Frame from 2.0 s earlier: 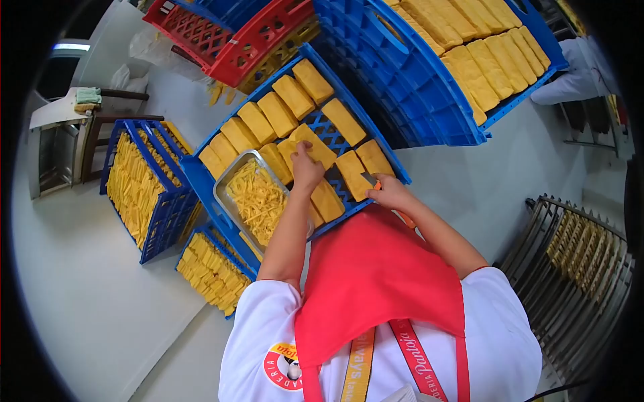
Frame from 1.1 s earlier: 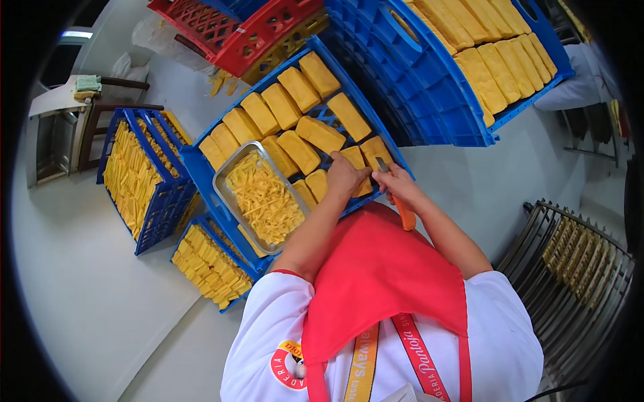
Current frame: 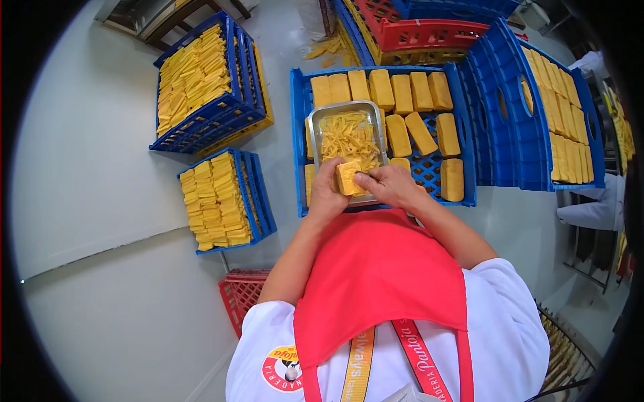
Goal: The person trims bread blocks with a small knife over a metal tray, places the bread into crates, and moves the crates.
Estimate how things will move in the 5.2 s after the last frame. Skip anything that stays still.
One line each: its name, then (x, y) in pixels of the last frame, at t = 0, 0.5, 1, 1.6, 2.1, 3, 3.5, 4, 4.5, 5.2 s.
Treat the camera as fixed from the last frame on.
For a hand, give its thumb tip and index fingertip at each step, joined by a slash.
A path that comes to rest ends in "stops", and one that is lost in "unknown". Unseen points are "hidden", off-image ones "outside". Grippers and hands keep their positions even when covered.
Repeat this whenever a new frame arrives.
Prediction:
small knife with orange handle: (370, 176) (360, 168) (348, 169) (363, 155) (354, 173) (365, 171) (354, 180) (386, 185) (465, 208) (470, 215)
yellow bread block: (350, 178) (320, 175) (333, 184) (332, 175) (339, 177) (338, 180) (333, 175) (323, 153) (431, 181) (424, 176)
left hand: (355, 186)/(345, 161) (327, 184)/(316, 164) (338, 197)/(330, 168) (318, 164)/(331, 163) (320, 161)/(332, 164) (321, 164)/(337, 171) (321, 167)/(340, 174) (334, 153)/(294, 135) (443, 173)/(427, 153) (460, 148)/(443, 116)
right hand: (358, 180)/(372, 188) (362, 166)/(372, 179) (351, 170)/(359, 176) (366, 158)/(376, 167) (356, 173)/(368, 181) (351, 206)/(369, 171) (340, 196)/(361, 184) (367, 194)/(389, 196) (455, 188)/(455, 200) (468, 192)/(463, 204)

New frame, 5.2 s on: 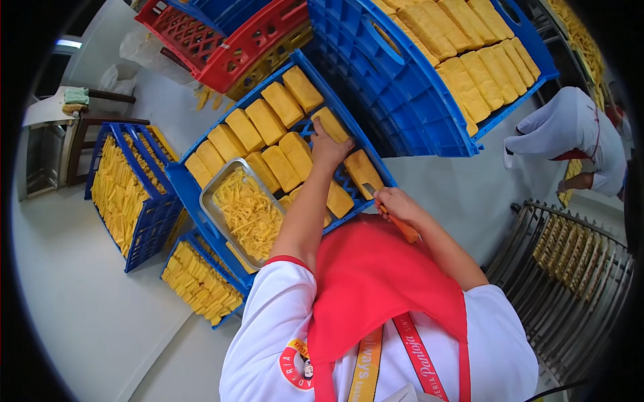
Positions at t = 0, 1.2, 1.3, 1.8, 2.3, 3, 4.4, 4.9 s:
small knife with orange handle: (390, 214) (238, 262) (236, 263) (242, 256) (242, 239) (238, 243) (241, 255) (245, 255)
yellow bread block: (331, 126) (234, 253) (236, 254) (238, 250) (228, 242) (227, 237) (246, 244) (248, 243)
left hand: (350, 140)/(314, 118) (218, 271)/(226, 251) (217, 271)/(225, 252) (218, 264)/(228, 248) (224, 261)/(211, 255) (223, 254)/(212, 253) (245, 259)/(220, 253) (245, 259)/(222, 251)
right hand: (375, 192)/(377, 206) (239, 267)/(253, 260) (237, 266)/(252, 258) (239, 265)/(257, 254) (237, 275)/(261, 237) (229, 264)/(257, 244) (244, 284)/(258, 248) (241, 276)/(264, 247)

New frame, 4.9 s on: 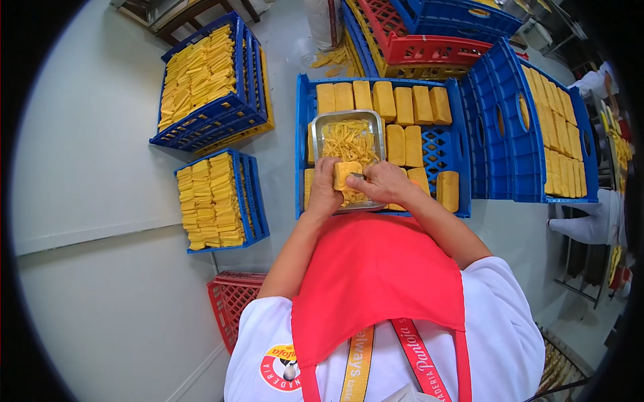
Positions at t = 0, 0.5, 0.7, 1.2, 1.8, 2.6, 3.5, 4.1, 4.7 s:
small knife with orange handle: (359, 177) (404, 159) (454, 212) (477, 233) (476, 230) (379, 183) (371, 182) (367, 171) (373, 179)
yellow bread block: (348, 176) (351, 162) (418, 159) (432, 145) stops
yellow bread block: (447, 191) (447, 191) (447, 191) (442, 197) (422, 175) (355, 180) (351, 172) (345, 181) (348, 190)
left hand: (343, 184)/(339, 160) (359, 176)/(336, 144) (422, 168)/(406, 124) (453, 171)/(461, 164) (433, 190)/(430, 160) (357, 198)/(350, 166) (349, 188)/(340, 161) (348, 199)/(335, 169) (352, 210)/(345, 174)
right hand: (347, 190)/(373, 183) (397, 161)/(407, 158) (450, 168)/(445, 172) (481, 201)/(470, 206) (469, 183)/(461, 196) (365, 188)/(381, 192) (356, 192)/(381, 192) (370, 174)/(377, 179) (365, 207)/(377, 189)

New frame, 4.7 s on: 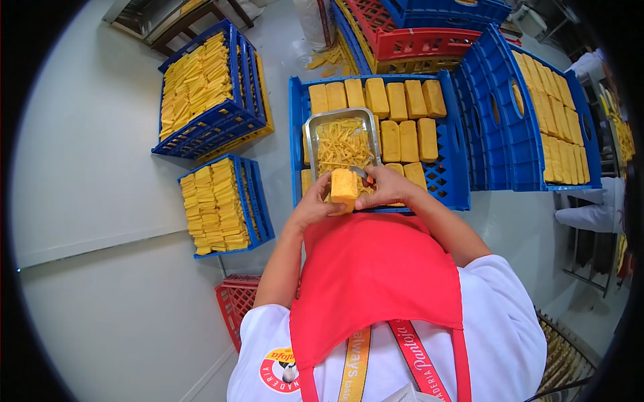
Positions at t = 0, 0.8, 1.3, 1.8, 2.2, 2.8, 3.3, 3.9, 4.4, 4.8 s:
small knife with orange handle: (365, 176) (352, 181) (363, 170) (347, 179) (391, 181) (455, 181) (447, 183) (454, 191) (443, 179) (449, 189)
yellow bread block: (344, 188) (338, 175) (326, 179) (343, 180) (325, 168) (435, 178) (438, 186) stops
yellow bread block: (390, 141) (390, 141) (390, 141) (390, 141) (390, 141) (390, 141) (392, 135) (396, 134) (365, 142) (397, 126)
left hand: (346, 208)/(338, 172) (349, 187)/(326, 177) (314, 161)/(328, 169) (330, 164)/(342, 171) (316, 156)/(322, 160) (431, 168)/(413, 144) (399, 139)/(390, 131) (410, 156)/(398, 132) (359, 138)/(368, 132) (415, 143)/(395, 130)
right hand: (357, 204)/(370, 185) (340, 190)/(357, 192) (364, 173)/(369, 181) (347, 181)/(362, 182) (352, 198)/(366, 180) (442, 189)/(454, 174) (441, 187)/(447, 178) (449, 198)/(451, 193) (438, 188)/(440, 185) (441, 193)/(444, 188)

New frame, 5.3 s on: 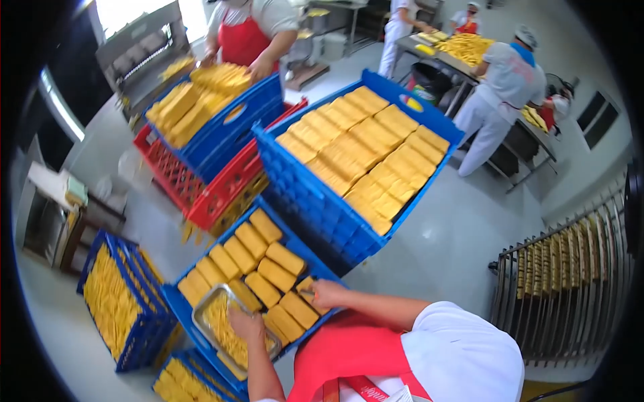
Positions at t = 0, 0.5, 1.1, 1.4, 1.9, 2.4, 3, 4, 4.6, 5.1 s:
small knife with orange handle: (309, 291) (335, 307) (377, 357) (398, 367) (388, 371) (383, 350) (370, 347) (284, 320) (277, 314) (279, 322)
metal tray of bread trimmings: (233, 327) (275, 315) stops
yellow bread block: (189, 291) (189, 291) (191, 293) (190, 291) (182, 293) (261, 324) (272, 323) (258, 326) (253, 322) (251, 318)
left hand: (253, 311)/(236, 309) (297, 341)/(298, 331) (199, 296)/(187, 288) (200, 292)/(185, 284) (178, 289)/(172, 288) (245, 319)/(256, 313) (261, 316)/(272, 307) (256, 326)/(258, 315) (248, 322)/(251, 311) (258, 316)/(257, 311)
right hand: (313, 302)/(314, 294) (340, 320)/(342, 311) (357, 350)/(365, 354) (386, 351)/(388, 355) (390, 356)/(385, 362) (379, 333)/(373, 341) (345, 330)/(349, 332) (281, 322)/(292, 326) (274, 315)/(291, 330) (268, 340)/(290, 326)

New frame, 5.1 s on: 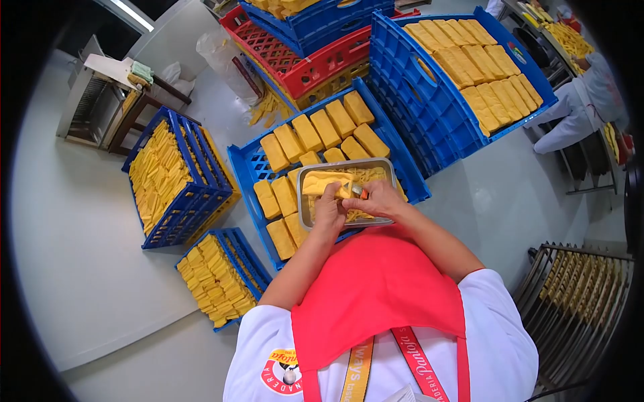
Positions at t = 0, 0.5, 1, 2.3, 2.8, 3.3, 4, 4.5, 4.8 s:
small knife with orange handle: (361, 192) (370, 190) (366, 189) (391, 226) (371, 201) (380, 199) (393, 212) (385, 204) (358, 190)
yellow bread block: (328, 184) (328, 183) (343, 189) (354, 198) (357, 201) (316, 181) (252, 163) stops
yellow bread block: (275, 152) (275, 152) (275, 152) (275, 152) (275, 152) (275, 152) (272, 146) (284, 162) (338, 186)
left hand: (338, 183)/(336, 179) (336, 189)/(322, 172) (342, 195)/(334, 179) (355, 208)/(346, 184) (354, 219)/(355, 186) (324, 186)/(305, 161) (281, 153)/(267, 146) (272, 157)/(283, 156) (330, 173)/(342, 177)
right hand: (345, 207)/(368, 201) (359, 209)/(379, 201) (357, 197)/(380, 196) (363, 195)/(374, 220) (359, 222)/(380, 209) (367, 215)/(384, 206) (387, 218)/(399, 219) (385, 205)/(394, 215) (363, 190)/(371, 200)

